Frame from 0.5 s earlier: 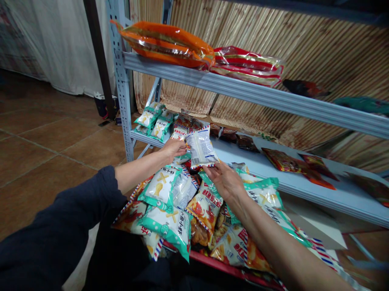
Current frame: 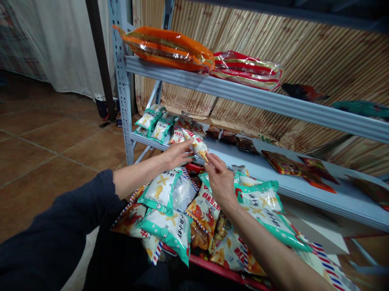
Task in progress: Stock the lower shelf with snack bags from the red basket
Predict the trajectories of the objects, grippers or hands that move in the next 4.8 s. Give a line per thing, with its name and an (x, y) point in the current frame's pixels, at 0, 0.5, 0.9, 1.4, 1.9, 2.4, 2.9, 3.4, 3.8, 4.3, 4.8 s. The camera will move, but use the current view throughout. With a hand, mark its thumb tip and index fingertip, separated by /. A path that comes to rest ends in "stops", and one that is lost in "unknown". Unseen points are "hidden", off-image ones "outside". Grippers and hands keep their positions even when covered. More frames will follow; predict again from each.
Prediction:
orange and white snack bag with striped edges: (197, 145) (191, 146) (188, 146) (189, 145) (187, 146) (192, 142) (198, 123) (188, 122) (186, 121) stops
left hand: (194, 141)/(195, 144) (185, 139)/(186, 140) (184, 141)/(186, 139) (183, 133)/(186, 137) (184, 136)/(185, 137) (188, 133)/(190, 139) (183, 130)/(183, 129) (183, 129)/(184, 125) (182, 127)/(184, 126) (180, 128)/(180, 128) (179, 128)/(180, 128)
right hand: (205, 164)/(206, 155) (195, 171)/(190, 158) (200, 164)/(206, 151) (197, 162)/(200, 160) (199, 157)/(198, 156) (203, 150)/(202, 150) (206, 128)/(205, 128) (193, 126)/(193, 126) (190, 123)/(191, 122) (189, 125)/(191, 124) (188, 127)/(191, 127)

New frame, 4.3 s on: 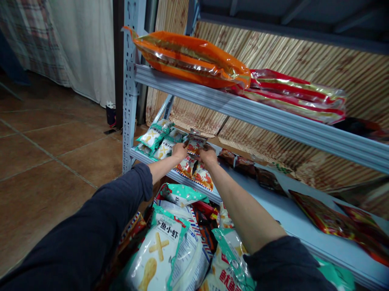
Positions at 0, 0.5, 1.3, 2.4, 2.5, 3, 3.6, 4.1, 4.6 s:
left hand: (188, 151)/(189, 150) (187, 150)/(188, 150) (186, 151)/(189, 151) (218, 255)/(220, 249) (219, 255)/(220, 249) outside outside outside (224, 238)/(238, 231)
right hand: (200, 148)/(202, 147) (198, 151)/(202, 151) (202, 153)/(206, 150) (285, 284)/(259, 242) (291, 287)/(265, 244) (343, 290)/(339, 265) (350, 285)/outside outside unknown

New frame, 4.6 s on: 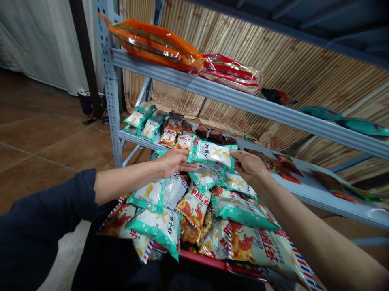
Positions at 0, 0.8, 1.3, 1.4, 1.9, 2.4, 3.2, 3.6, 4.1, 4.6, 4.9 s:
teal and white snack bag: (213, 154) (183, 151) (185, 151) (186, 150) (187, 151) (185, 153) (185, 154) (188, 155) (186, 155) stops
left hand: (191, 164)/(197, 159) (178, 140)/(176, 139) stops

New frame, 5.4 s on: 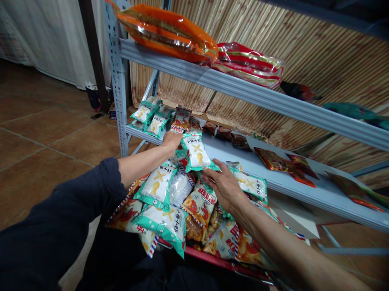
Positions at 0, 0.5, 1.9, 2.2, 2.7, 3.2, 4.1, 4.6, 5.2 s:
left hand: (186, 137)/(185, 137) (187, 135)/(188, 136) (193, 140)/(193, 140) (192, 139)/(191, 139) (189, 139)/(188, 136) (187, 137)/(187, 136) (185, 137)/(186, 137) (186, 137)/(186, 137) (189, 132)/(191, 138)
right hand: (204, 168)/(210, 158) (196, 166)/(202, 151) (208, 163)/(208, 160) (205, 164)/(205, 158) (202, 166)/(202, 158) (200, 170)/(201, 170) (201, 169)/(210, 169) (203, 168)/(209, 167) (208, 162)/(204, 158)

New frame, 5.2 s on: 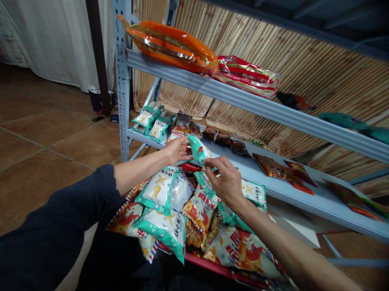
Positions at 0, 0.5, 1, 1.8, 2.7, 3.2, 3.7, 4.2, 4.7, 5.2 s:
teal and white snack bag: (201, 152) (195, 152) (191, 146) (186, 135) (178, 124) (173, 118) (169, 114) (165, 116) (162, 116) (160, 118)
left hand: (190, 138)/(192, 143) (191, 144)/(188, 144) (185, 138)/(185, 138) (185, 141)/(184, 137) (172, 127)/(172, 124) (154, 118)/(156, 115) (150, 116)/(151, 112) (150, 120)/(150, 111) (147, 118)/(144, 111) (148, 121)/(145, 110)
right hand: (209, 167)/(204, 163) (199, 174)/(193, 172) (201, 157)/(210, 144) (189, 150)/(192, 146) (180, 123)/(181, 122) unknown

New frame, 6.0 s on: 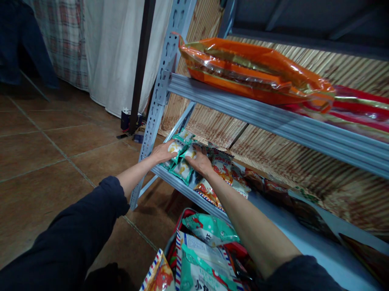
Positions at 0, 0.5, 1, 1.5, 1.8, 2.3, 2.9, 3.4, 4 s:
teal and white snack bag: (191, 153) (194, 149) (195, 143) (195, 144) (196, 144) (198, 144) (198, 144) (199, 145) (206, 150)
left hand: (177, 154)/(176, 141) (177, 154)/(176, 141) (178, 154)/(175, 140) (178, 154)/(175, 140) (179, 154)/(176, 140) (179, 155)/(175, 140) (178, 156)/(175, 141) (176, 153)/(174, 141) (236, 234)/(238, 227)
right hand: (187, 156)/(193, 146) (192, 153)/(197, 144) (198, 146)/(198, 137) (191, 151)/(197, 141) (196, 149)/(197, 140) (194, 151)/(198, 141) (194, 153)/(198, 141) (197, 154)/(199, 142) (235, 202)/(223, 187)

